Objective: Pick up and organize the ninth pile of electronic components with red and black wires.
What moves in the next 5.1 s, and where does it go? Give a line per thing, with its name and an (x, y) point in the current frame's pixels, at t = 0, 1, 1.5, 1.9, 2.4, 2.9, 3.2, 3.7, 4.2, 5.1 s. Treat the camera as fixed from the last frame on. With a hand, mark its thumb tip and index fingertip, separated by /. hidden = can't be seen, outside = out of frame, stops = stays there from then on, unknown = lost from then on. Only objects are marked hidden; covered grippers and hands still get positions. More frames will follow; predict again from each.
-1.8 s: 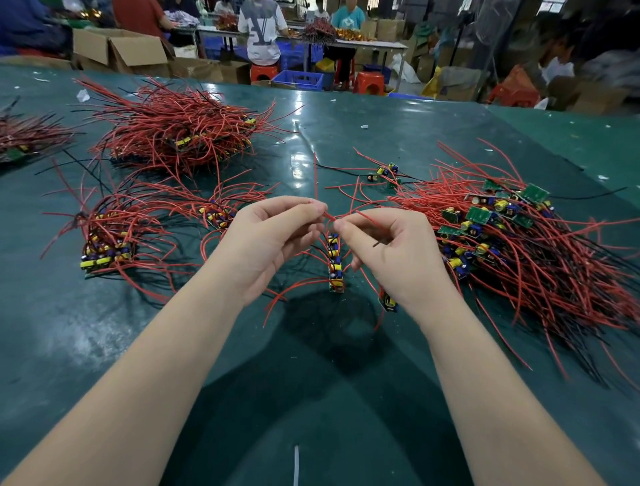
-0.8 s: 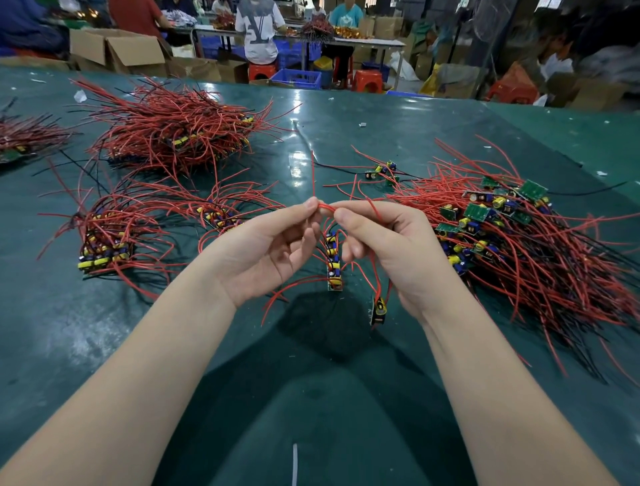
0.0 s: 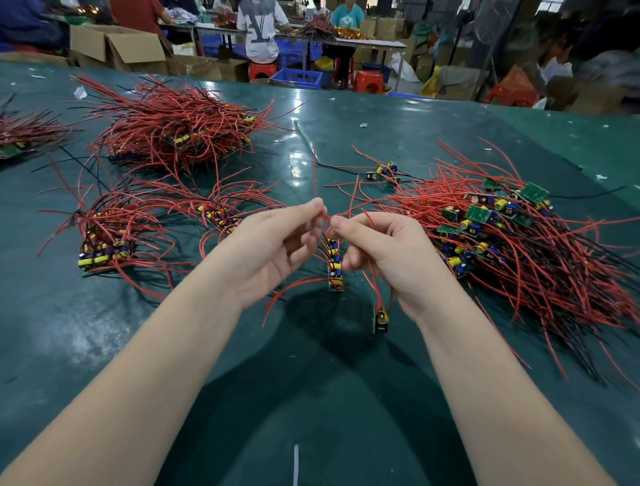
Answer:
small circuit board with red and black wires: (381, 320) (335, 287) (352, 266) (355, 262) (340, 248) (340, 249) (337, 246) (343, 226) (335, 216) (335, 205)
left hand: (325, 204)/(330, 214) (299, 177)/(319, 185) (355, 247)/(363, 245) (355, 242)/(364, 239) (331, 218)/(335, 210) (333, 218)/(339, 209) (322, 203)/(331, 207) (315, 203)/(316, 199) (338, 228)/(335, 211) (339, 211)/(331, 204)
right hand: (332, 220)/(331, 238) (329, 230)/(323, 228) (375, 193)/(371, 188) (370, 196)/(366, 190) (332, 238)/(332, 230) (328, 236)/(331, 233) (328, 233)/(331, 229) (348, 219)/(339, 213) (347, 219)/(344, 210) (352, 213)/(353, 202)

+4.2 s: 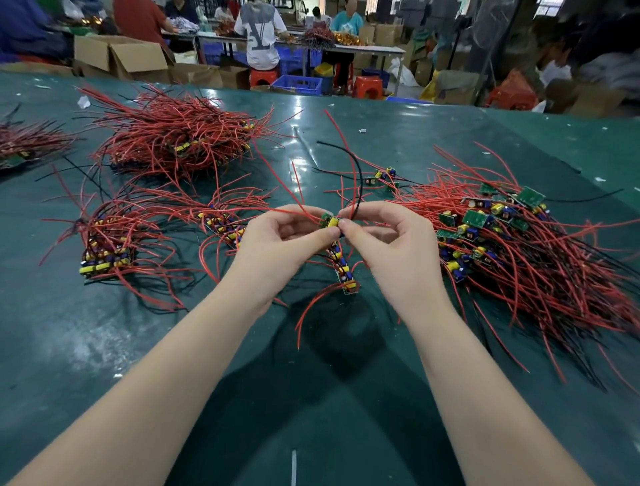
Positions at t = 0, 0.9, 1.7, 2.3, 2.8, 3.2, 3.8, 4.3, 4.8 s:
left hand: (335, 234)/(331, 218) (335, 217)/(327, 210) (327, 216)/(334, 213) (341, 225)/(332, 226) (335, 227)/(340, 228) (332, 228)/(334, 221) (322, 221)/(329, 223) (317, 218)/(322, 222) (314, 217)/(319, 220)
right hand: (343, 225)/(340, 216) (348, 219)/(349, 208) (357, 210)/(357, 199) (354, 219)/(361, 211) (357, 211)/(364, 203) (364, 210)/(359, 206) (375, 206)/(376, 202) (403, 194)/(410, 193) (421, 183)/(420, 185)

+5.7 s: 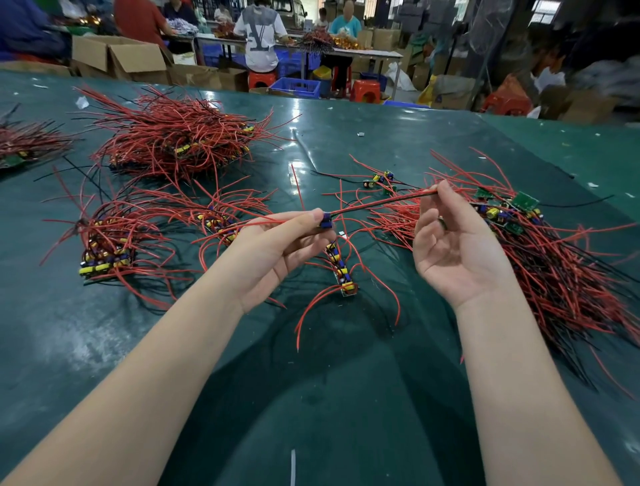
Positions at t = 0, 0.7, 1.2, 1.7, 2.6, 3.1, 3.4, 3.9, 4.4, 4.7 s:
small circuit board with red and black wires: (324, 220) (324, 220) (320, 219) (333, 223) (335, 222) (334, 222) (335, 218) (347, 211) (346, 215) (356, 212)
left hand: (318, 215)/(330, 219) (319, 215)/(329, 221) (317, 213)/(325, 221) (324, 219)/(333, 217) (318, 220)/(324, 215) (315, 221)/(314, 206) (314, 218)/(311, 212) (307, 204)/(321, 204) (298, 197)/(318, 197) (276, 186)/(293, 181)
right hand: (439, 182)/(440, 188) (448, 172)/(442, 180) (462, 157)/(428, 164) (341, 232)/(333, 227) (344, 224)/(339, 219) (334, 225)/(335, 220) (329, 224)/(335, 215) (347, 213)/(346, 213) (344, 213)/(347, 220) (351, 211)/(353, 216)

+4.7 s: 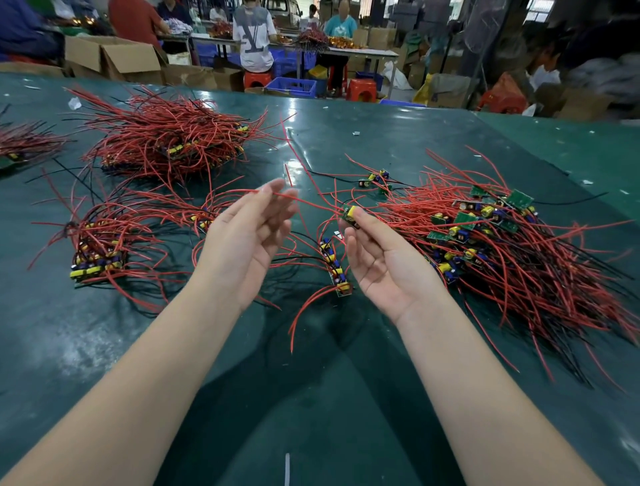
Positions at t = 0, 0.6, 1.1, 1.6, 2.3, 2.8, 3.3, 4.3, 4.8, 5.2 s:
small circuit board with red and black wires: (351, 213) (339, 222) (340, 220) (347, 213) (331, 218) (334, 213) (336, 212) (378, 201) (476, 194) (494, 197)
left hand: (270, 188)/(287, 183) (257, 207)/(269, 197) (243, 194)/(259, 189) (243, 177)/(245, 200) (303, 206)/(314, 209) (304, 203)/(317, 211) (281, 185)/(296, 190) (233, 168)/(241, 162) (241, 178)/(260, 181) (263, 189)/(283, 198)
right hand: (346, 212)/(348, 217) (337, 223)/(338, 222) (337, 221)/(340, 221) (339, 221)/(347, 208) (324, 229)/(330, 204) (326, 221)/(334, 213) (333, 217)/(337, 212) (376, 200)/(374, 201) (454, 203)/(463, 200) (468, 197)/(469, 192)

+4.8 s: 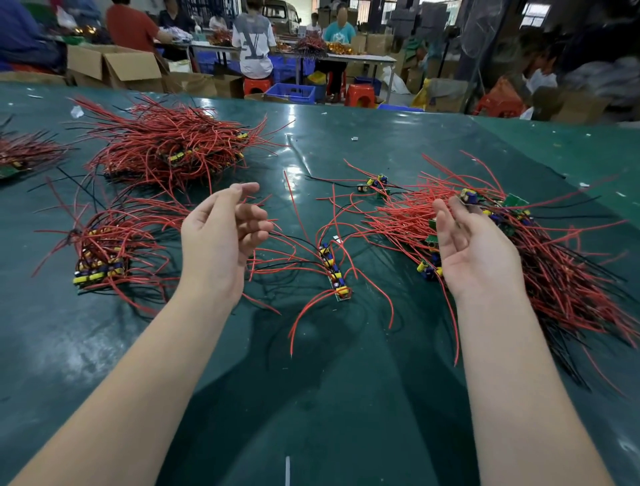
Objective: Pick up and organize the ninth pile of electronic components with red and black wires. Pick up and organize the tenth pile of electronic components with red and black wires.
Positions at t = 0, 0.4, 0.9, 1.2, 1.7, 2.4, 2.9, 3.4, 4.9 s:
small circuit board with red and black wires: (470, 197) (488, 200) hidden hidden hidden hidden hidden hidden hidden
strip of joined circuit boards with wires: (333, 272) (333, 272) (333, 270) (333, 270) (317, 246) (318, 245) (310, 242) (307, 245) (312, 275)
small circuit board with red and black wires: hidden hidden hidden hidden hidden (337, 244) (334, 240) (336, 243) (331, 231)
left hand: (239, 184)/(258, 187) (262, 194)/(281, 204) (350, 290)/(342, 280) (340, 289)/(327, 295) (315, 232)/(316, 254) (308, 235)/(328, 236) (320, 248)/(326, 226) (322, 248)/(324, 235) unknown
right hand: (449, 207)/(458, 204) (463, 201)/(463, 195) (446, 192)/(443, 184) (376, 242)/(366, 249) (375, 234)/(355, 229) (344, 242)/(342, 238) (344, 241)/(339, 232) (350, 242)/(340, 235) (343, 233)/(328, 223)

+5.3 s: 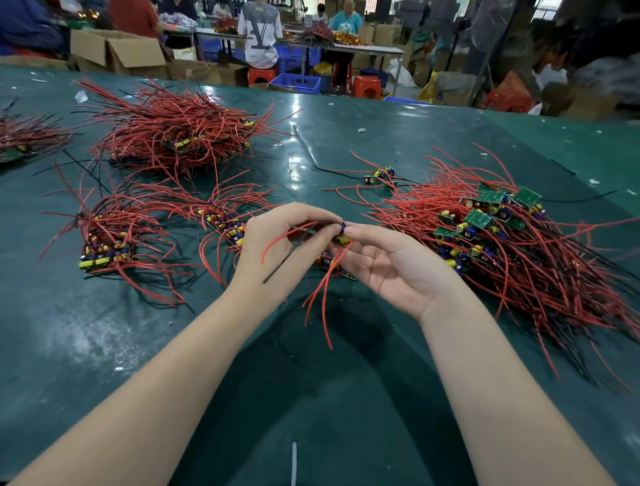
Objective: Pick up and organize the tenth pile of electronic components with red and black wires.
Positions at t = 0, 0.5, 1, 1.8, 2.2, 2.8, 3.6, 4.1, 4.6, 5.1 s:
small circuit board with red and black wires: (342, 234) (333, 223) (325, 222) (327, 208) (329, 201) (332, 209) (330, 211) (305, 186) (348, 193) (351, 205)
right hand: (341, 232)/(333, 226) (336, 229)/(331, 235) (324, 231)/(306, 240) (329, 233)/(321, 245) (337, 222)/(328, 248) (347, 212)/(324, 240) (340, 218)/(323, 237) (361, 200)/(355, 193) (350, 194)/(332, 195) (350, 209)/(341, 201)

